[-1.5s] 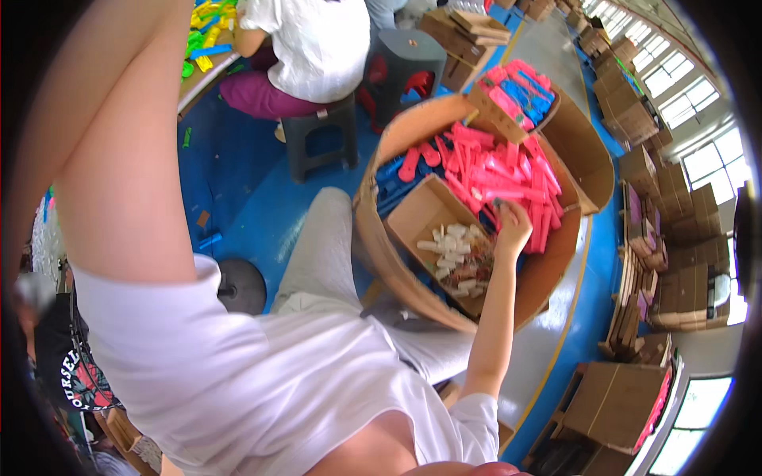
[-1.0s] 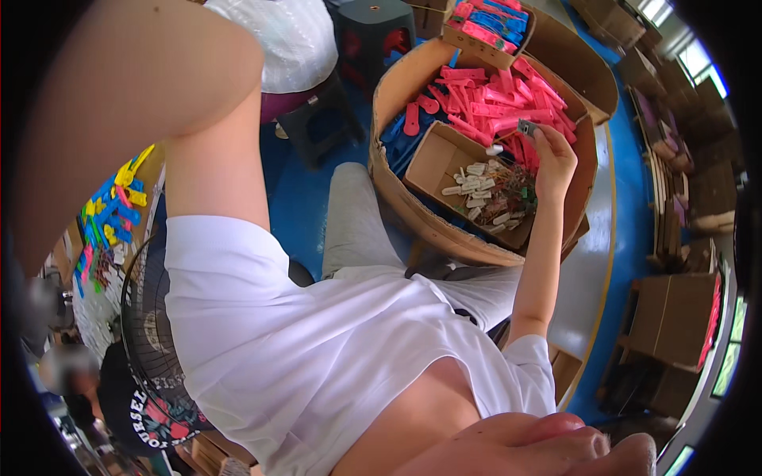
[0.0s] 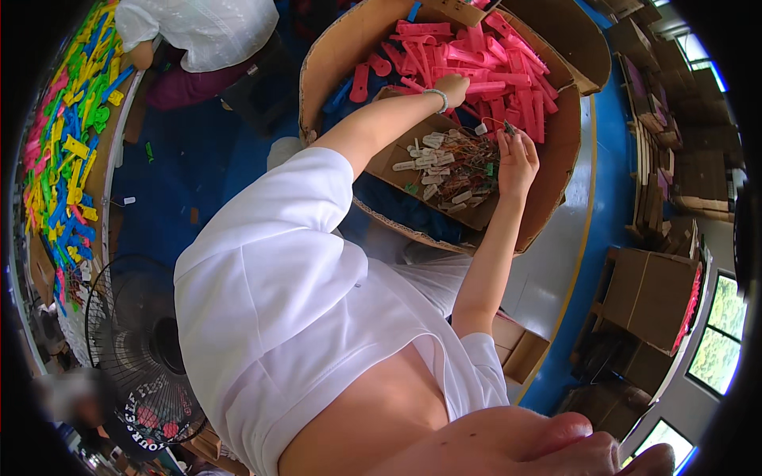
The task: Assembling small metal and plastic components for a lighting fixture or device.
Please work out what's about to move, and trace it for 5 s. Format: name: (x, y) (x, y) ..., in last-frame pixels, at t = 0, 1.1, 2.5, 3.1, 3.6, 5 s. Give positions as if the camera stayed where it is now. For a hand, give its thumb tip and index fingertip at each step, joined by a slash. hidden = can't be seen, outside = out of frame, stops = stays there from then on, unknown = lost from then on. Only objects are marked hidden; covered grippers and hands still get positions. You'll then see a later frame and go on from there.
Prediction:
pink plastic housing: (480, 88) (466, 116) (476, 150) (480, 147) (484, 154) (447, 192)
green circuit board with wires: (508, 127) (489, 198) (460, 180) (453, 177) (458, 184) (415, 229)
left hand: (469, 97)/(467, 88) (446, 82)/(433, 63) (471, 136)/(488, 119) (471, 144)/(489, 115) (472, 149)/(493, 122) (462, 176)/(485, 169)
right hand: (521, 140)/(521, 133) (509, 181)/(519, 172) (502, 164)/(500, 152) (496, 159)/(500, 150) (497, 162)/(504, 154) (529, 141)/(531, 133)

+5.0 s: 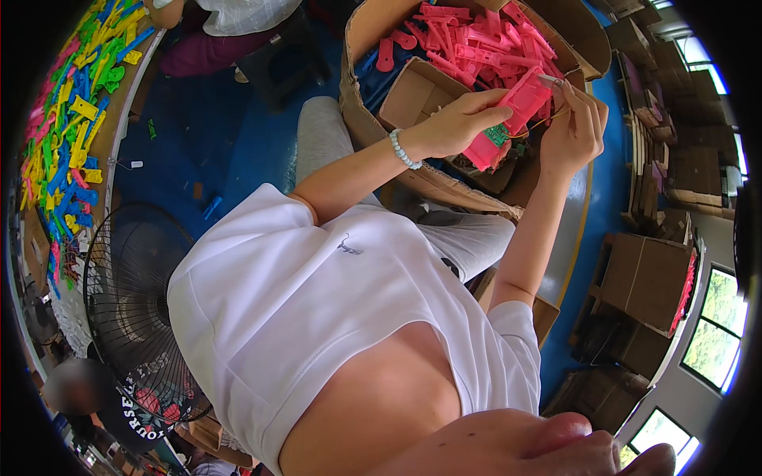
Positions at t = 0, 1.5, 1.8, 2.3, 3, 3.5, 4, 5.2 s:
pink plastic housing: (510, 117) (536, 187) (547, 288) (500, 296) stops
green circuit board with wires: (497, 134) hidden (537, 290) (501, 302) (501, 302) hidden hidden hidden
pink plastic housing: hidden hidden hidden (459, 64) (442, 62) (487, 86) (501, 85) (518, 82)
green circuit board with wires: hidden hidden hidden hidden (504, 127) (522, 111) (528, 120) (517, 104)
left hand: (511, 113)/(525, 112) (522, 194)/(525, 179) (472, 85)/(477, 81) (451, 53)/(455, 48) (455, 19)/(467, 14) (505, 50)/(511, 59) (504, 44)/(522, 57) (510, 89)/(520, 62)
right hand: (559, 91)/(562, 83) (537, 191)/(543, 183) (550, 289)/(556, 283) (534, 294)/(543, 289) (503, 130)/(510, 124) (524, 115)/(527, 104) (535, 122)/(542, 110) (525, 113)/(536, 103)

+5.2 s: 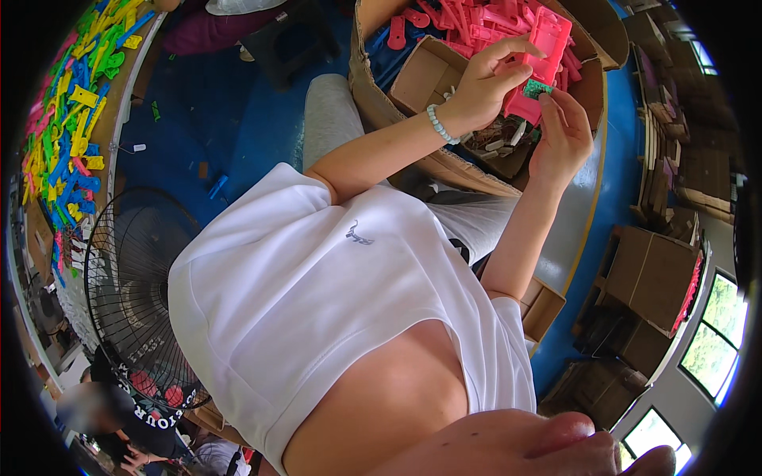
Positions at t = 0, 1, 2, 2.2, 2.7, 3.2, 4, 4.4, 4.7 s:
pink plastic housing: (538, 67) (555, 74) (537, 54) (530, 51) (515, 48) (522, 82) (524, 97) (513, 89) (544, 134)
green circuit board with wires: (536, 89) (539, 95) (531, 66) (522, 61) (518, 59) (511, 106) (504, 114) (493, 106) (505, 215)
left hand: (530, 73)/(541, 47) (539, 79)/(561, 64) (527, 46)/(545, 32) (518, 41)/(537, 28) (523, 49)/(508, 10) (525, 91)/(532, 43) (520, 93)/(535, 78) (510, 83)/(509, 70) (527, 137)/(532, 117)
right hand: (543, 99)/(555, 89) (556, 100)/(562, 94) (534, 112)/(546, 81) (496, 109)/(495, 93) (579, 70)/(584, 64) (573, 57)/(577, 46) (553, 70)/(561, 58) (532, 95)/(531, 80) (542, 135)/(545, 126)

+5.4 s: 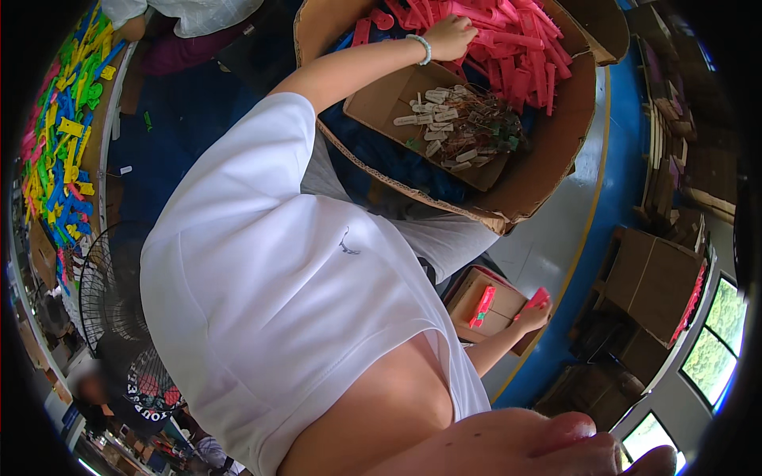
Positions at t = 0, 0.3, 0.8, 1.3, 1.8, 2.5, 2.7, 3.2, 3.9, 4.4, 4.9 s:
pink plastic housing: (536, 301) (484, 312) (487, 307) (487, 307) (487, 307) (487, 307) hidden hidden hidden hidden hidden
pink plastic housing: hidden hidden (447, 47) (403, 116) (412, 95) (482, 18) (488, 29) (489, 40) (485, 60) (456, 65) (465, 72)
green circuit board with wires: hidden hidden hidden (523, 102) (538, 84) (503, 99) (499, 102) (502, 98) (484, 90) (500, 120) (481, 140)
left hand: (468, 49)/(477, 34) (446, 30)/(454, 16) (475, 8)/(475, 19) (405, 96)/(426, 102) (395, 84)/(408, 77) (487, 77)/(485, 27) (489, 99)/(490, 42) (481, 94)/(471, 57) (467, 63)/(490, 47) (460, 116)/(475, 97) (459, 160)/(470, 131)
right hand: (540, 300)/(544, 297) (494, 305)/(495, 302) (561, 148)/(563, 140) (514, 102)/(519, 101) (546, 92)/(546, 85) (514, 91)/(516, 77) (518, 98)/(520, 79) (518, 116)/(517, 97) (508, 101)/(511, 87) (517, 128)/(522, 120) (506, 135)/(507, 128)

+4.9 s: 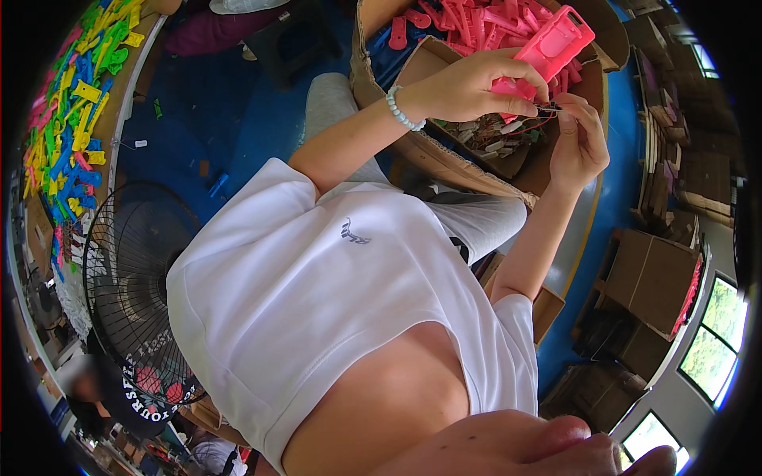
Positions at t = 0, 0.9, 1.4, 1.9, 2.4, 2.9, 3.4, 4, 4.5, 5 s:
pink plastic housing: (544, 56) (519, 40) (537, 52) (543, 59) (544, 57) (551, 53) (536, 101) (536, 109) (548, 108) (565, 159)
green circuit board with wires: (548, 108) (542, 85) (518, 77) (527, 80) (531, 79) (543, 65) (516, 114) (519, 124) (526, 126) (514, 262)
left hand: (538, 119)/(544, 99) (534, 90)/(535, 76) (522, 62)/(530, 27) (525, 67)/(534, 33) (528, 66)/(536, 34) (538, 5)/outside (533, 81)/(545, 93) (534, 86)/(549, 108) (542, 99)/(547, 107) (538, 157)/(542, 134)
right hand: (561, 108)/(564, 103) (553, 101)/(557, 92) (540, 85)/(541, 76) (542, 85)/(544, 79) (546, 86)/(559, 78) (511, 123)/(514, 95) (592, 91)/(599, 89) (591, 101)/(603, 74) (559, 99)/(566, 85) (557, 155)/(563, 148)

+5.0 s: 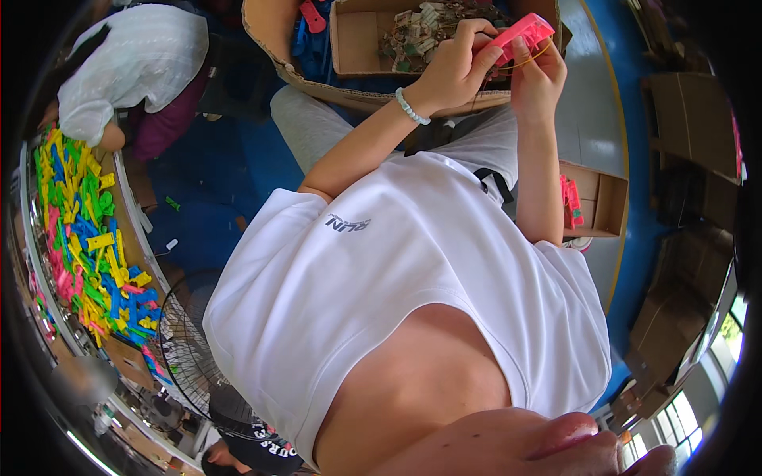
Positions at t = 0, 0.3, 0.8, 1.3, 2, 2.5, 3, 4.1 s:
pink plastic housing: (517, 39) (626, 143) (578, 202) (575, 187) (575, 187) (575, 187) (575, 187) hidden
green circuit board with wires: (548, 169) (562, 197) (573, 221) (571, 222) hidden hidden hidden hidden
left hand: (499, 52)/(488, 27) (449, 17)/outside (411, 21)/(413, 15) (463, 6)/outside outside (449, 1)/outside outside outside
right hand: (520, 38)/(522, 27) (620, 150)/(623, 144) (577, 202)/(576, 199) (584, 196)/(588, 192) (528, 10)/outside outside outside outside

